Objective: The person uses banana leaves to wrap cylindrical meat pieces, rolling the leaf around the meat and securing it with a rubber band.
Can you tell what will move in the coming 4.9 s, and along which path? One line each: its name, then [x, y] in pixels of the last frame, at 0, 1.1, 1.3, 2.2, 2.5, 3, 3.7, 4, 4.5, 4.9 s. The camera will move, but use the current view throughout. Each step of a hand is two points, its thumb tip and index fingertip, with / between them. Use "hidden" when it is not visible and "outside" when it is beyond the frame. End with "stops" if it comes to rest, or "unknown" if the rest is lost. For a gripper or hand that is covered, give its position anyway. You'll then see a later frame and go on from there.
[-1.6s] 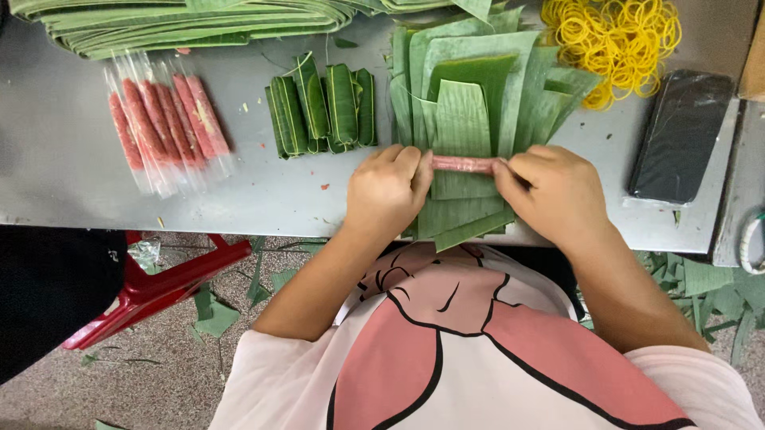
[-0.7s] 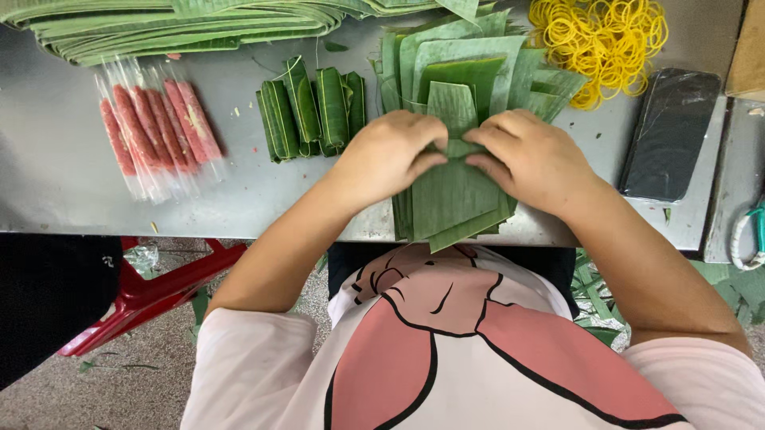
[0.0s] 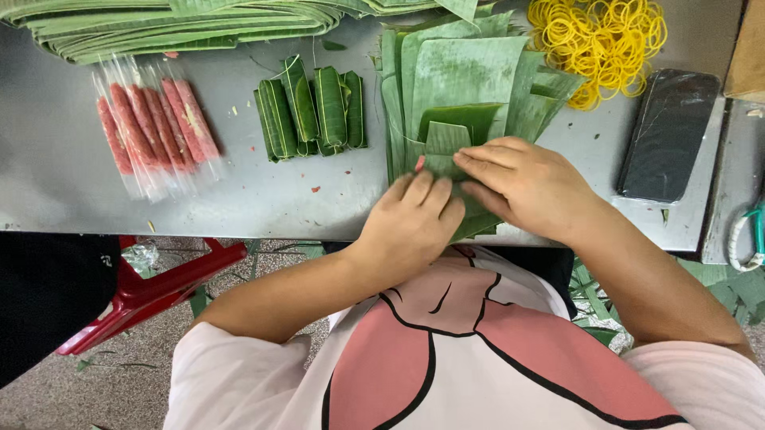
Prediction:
folded banana leaf wrapper: [452, 153] [455, 127] [449, 113] [448, 142] [454, 141] [475, 152] [495, 178] [504, 189] [508, 200] [493, 184]
pale banana leaf sheet: [460, 119] [458, 99] [456, 87] hidden hidden hidden hidden hidden hidden hidden
left hand: [443, 222]/[448, 200] [447, 134]/[440, 118] [439, 126]/[435, 99] [473, 162]/[467, 115] [474, 152]/[460, 110] [471, 208]/[467, 111] [471, 218]/[508, 166] [478, 227]/[513, 148] [484, 242]/[514, 149] [489, 237]/[487, 123]
right hand: [469, 192]/[462, 159] [462, 153]/[459, 124] [459, 123]/[461, 99] [482, 140]/[482, 100] [459, 200]/[453, 153] [476, 203]/[481, 128] [461, 230]/[460, 191] [529, 167]/[514, 142] [531, 163]/[508, 154] [622, 90]/[629, 88]

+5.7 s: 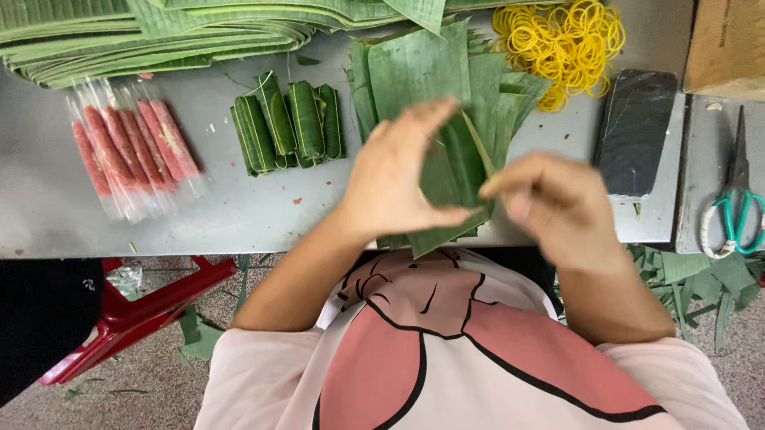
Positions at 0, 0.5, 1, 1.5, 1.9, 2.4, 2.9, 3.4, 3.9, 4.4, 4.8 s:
folded banana leaf wrapper: [464, 160] [450, 155] [366, 103] [450, 171] [441, 207] [270, 136] [255, 131] stops
folded banana leaf wrapper: hidden hidden hidden hidden hidden [426, 9] [458, 1] [406, 95] [447, 75] [382, 93] [451, 91]
yellow rubber band: [480, 146] [455, 160] [402, 176] [444, 180] [427, 208] hidden hidden hidden hidden hidden hidden
left hand: [467, 216]/[450, 96] [461, 213]/[444, 97] [370, 146]/[396, 90] [468, 228]/[420, 124] [441, 273]/[447, 153] [305, 177]/[247, 94] [368, 167]/[348, 109] [385, 96]/[405, 86] [365, 93]/[408, 80] [356, 76]/[385, 57] [453, 167]/[470, 152]
right hand: [510, 199]/[498, 191] [477, 238]/[474, 219] [466, 246]/[466, 236] [491, 215]/[444, 194] [487, 171]/[463, 159] [431, 22]/outside outside [461, 129]/[436, 118] [438, 163]/[430, 155] [549, 188]/[526, 199] [481, 173]/[473, 154]

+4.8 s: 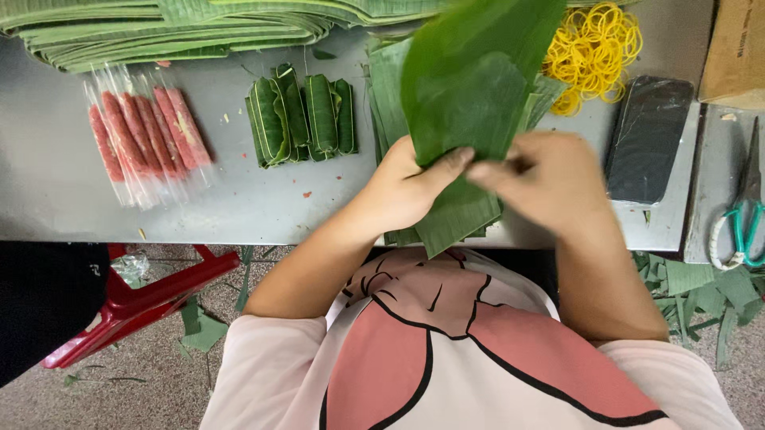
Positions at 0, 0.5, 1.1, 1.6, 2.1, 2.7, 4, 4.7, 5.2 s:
pink meat stick in plastic: [189, 125] [189, 125] [189, 125] [189, 125] [198, 122] [424, 153] hidden hidden hidden
folded banana leaf wrapper: [469, 90] [462, 195] [493, 199] [452, 130] [633, 74] [457, 119] [454, 130] [438, 161] [441, 148]
pale banana leaf sheet: [452, 209] [452, 209] [452, 209] [452, 209] [452, 209] [452, 209] [452, 209] [450, 121] [452, 112]
left hand: [468, 165]/[485, 151] [435, 140]/[476, 146] [476, 227]/[465, 179] [437, 239]/[428, 217] [208, 129]/[182, 128] [403, 157]/[416, 138] [439, 170]/[440, 146] [432, 248]/[438, 222] [442, 157]/[430, 138]
right hand: [496, 172]/[487, 154] [477, 280]/[456, 208] [525, 173]/[527, 166] [441, 184]/[419, 159] [596, 148]/[602, 141] [473, 164]/[462, 162] [461, 169]/[462, 144] [452, 196]/[446, 168] [455, 191]/[455, 159]

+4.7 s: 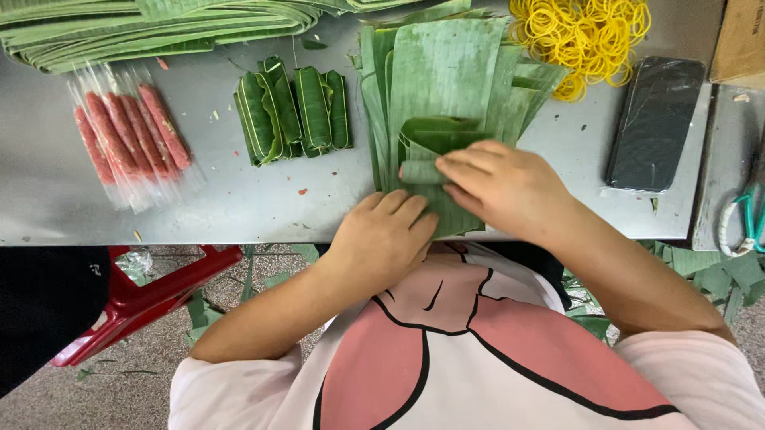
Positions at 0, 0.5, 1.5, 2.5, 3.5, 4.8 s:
folded banana leaf wrapper: [433, 155] [437, 141] [440, 113] [451, 97] [456, 132] [473, 180]
pale banana leaf sheet: [442, 113] [445, 105] [447, 82] hidden hidden hidden
left hand: [428, 244]/[433, 218] [437, 150]/[425, 132] [427, 123]/[419, 106] [458, 116]/[452, 55] [463, 175]/[454, 97] [472, 227]/[464, 134]
right hand: [447, 191]/[440, 162] [451, 185]/[450, 152] [451, 130]/[449, 105] [484, 112]/[488, 61] [460, 188]/[463, 116] [478, 205]/[475, 160]

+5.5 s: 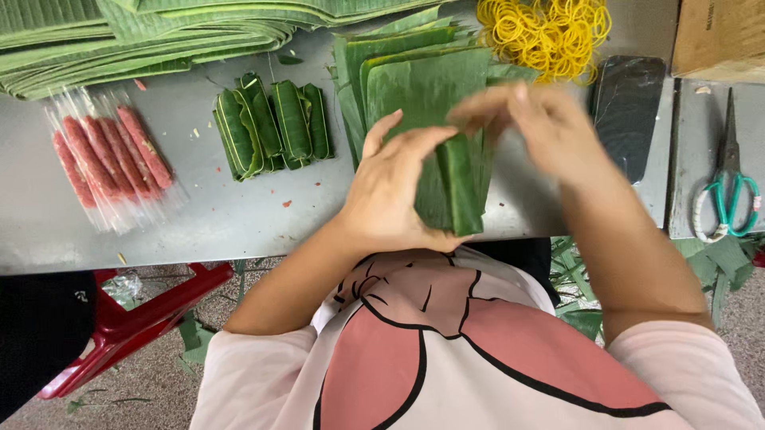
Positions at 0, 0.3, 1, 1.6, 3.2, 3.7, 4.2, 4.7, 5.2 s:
folded banana leaf wrapper: [459, 185] [437, 187] [415, 154] [432, 128] [324, 152] [334, 119] stops
folded banana leaf wrapper: hidden hidden hidden hidden hidden hidden outside [447, 87] [442, 79]
yellow rubber band: hidden [545, 30] [491, 78] [435, 127] hidden hidden hidden hidden hidden
left hand: [463, 235]/[450, 128] [454, 240]/[420, 130] [397, 208]/[425, 99] [439, 182]/[422, 81] [351, 203]/[318, 102] [314, 170]/[309, 126] [378, 140]/[367, 83] [420, 105]/[439, 83] [402, 97]/[421, 83]
right hand: [513, 100]/[473, 120] [547, 46]/[544, 37] [458, 141]/[465, 143] [451, 177]/[465, 176] [490, 123]/[475, 119] unknown

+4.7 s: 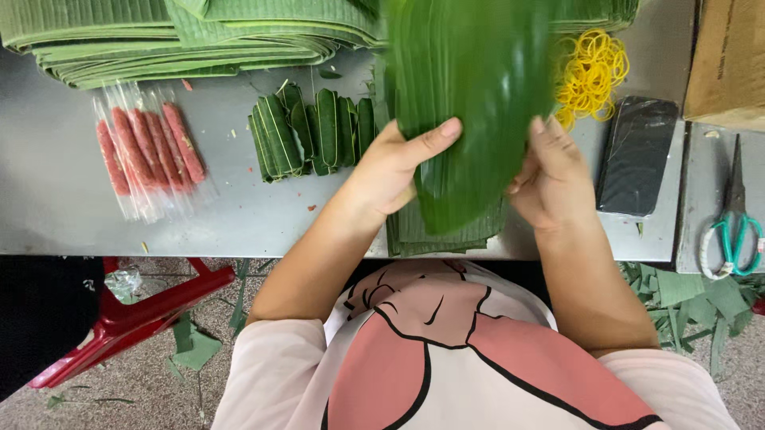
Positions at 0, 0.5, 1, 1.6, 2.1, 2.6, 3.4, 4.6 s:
pink meat stick in plastic: [111, 158] [111, 158] [111, 158] [111, 158] [111, 158] [117, 130] [440, 170] hidden
folded banana leaf wrapper: [469, 107] [464, 100] [464, 136] [467, 203] [466, 201] [479, 129] [462, 147] [455, 149]
left hand: [444, 122]/[463, 103] [426, 113]/[443, 101] [440, 129]/[462, 128] [437, 155]/[465, 155] [468, 221]/[446, 120] [113, 119]/[95, 114] [411, 172]/[423, 161] [442, 165]/[435, 147]
right hand: [546, 123]/[528, 110] [494, 153]/[503, 119] [512, 224]/[504, 175] [492, 233]/[485, 181] [473, 181]/[500, 178] [474, 161]/[467, 152] [479, 185]/[475, 185] [464, 170]/[462, 145]

